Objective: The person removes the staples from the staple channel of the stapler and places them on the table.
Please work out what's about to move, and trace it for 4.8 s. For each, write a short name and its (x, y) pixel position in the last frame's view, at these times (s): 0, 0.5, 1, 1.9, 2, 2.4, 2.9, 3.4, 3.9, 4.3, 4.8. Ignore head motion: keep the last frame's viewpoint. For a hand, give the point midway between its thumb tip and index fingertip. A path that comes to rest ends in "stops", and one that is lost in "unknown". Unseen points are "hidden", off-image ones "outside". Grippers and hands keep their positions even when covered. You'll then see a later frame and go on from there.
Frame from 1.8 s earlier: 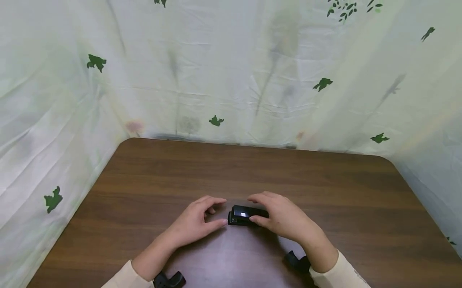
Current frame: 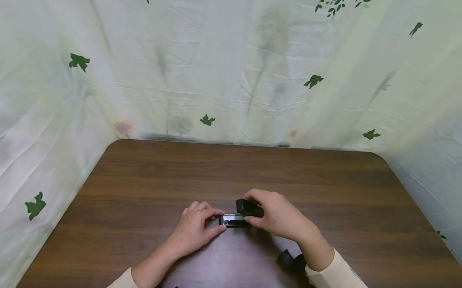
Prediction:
black stapler: (243, 217) (246, 218) (249, 218) (251, 219) stops
right hand: (237, 211) (248, 209) (260, 209) (268, 208) (269, 209) (275, 210) (279, 211) (283, 215) (262, 208) (247, 214) (242, 219)

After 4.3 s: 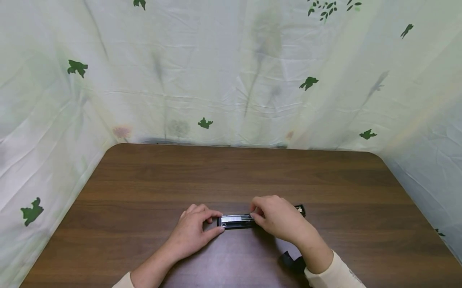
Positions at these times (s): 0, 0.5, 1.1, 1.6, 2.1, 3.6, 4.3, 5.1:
short silver staple strip: (238, 218) (238, 218) (238, 218) (238, 218) (238, 218) (237, 218) (236, 217) (234, 231)
right hand: (245, 215) (240, 220) (238, 222) (236, 223) (235, 223) (232, 219) (233, 218) (228, 234)

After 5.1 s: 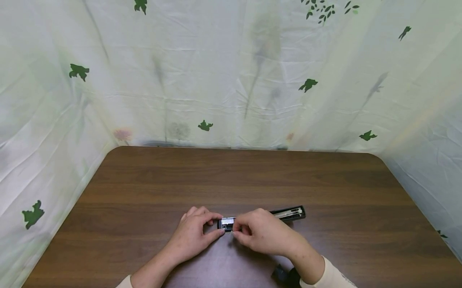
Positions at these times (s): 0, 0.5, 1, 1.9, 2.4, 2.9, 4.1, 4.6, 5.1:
short silver staple strip: (234, 233) (234, 256) stops
right hand: (229, 236) (232, 253) (232, 256) (229, 253) (228, 251) (230, 250) (231, 222) stops

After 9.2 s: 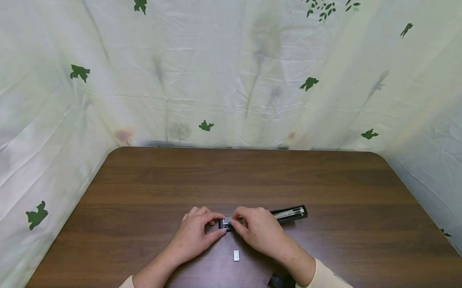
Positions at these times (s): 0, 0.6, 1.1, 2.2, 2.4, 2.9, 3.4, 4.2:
longer silver staple strip: (227, 220) (228, 219) (230, 217) (235, 230) (238, 234) (245, 259) (246, 258) hidden
right hand: (224, 222) (225, 220) (228, 219) (234, 229) (237, 233) (243, 251) (243, 252) unknown

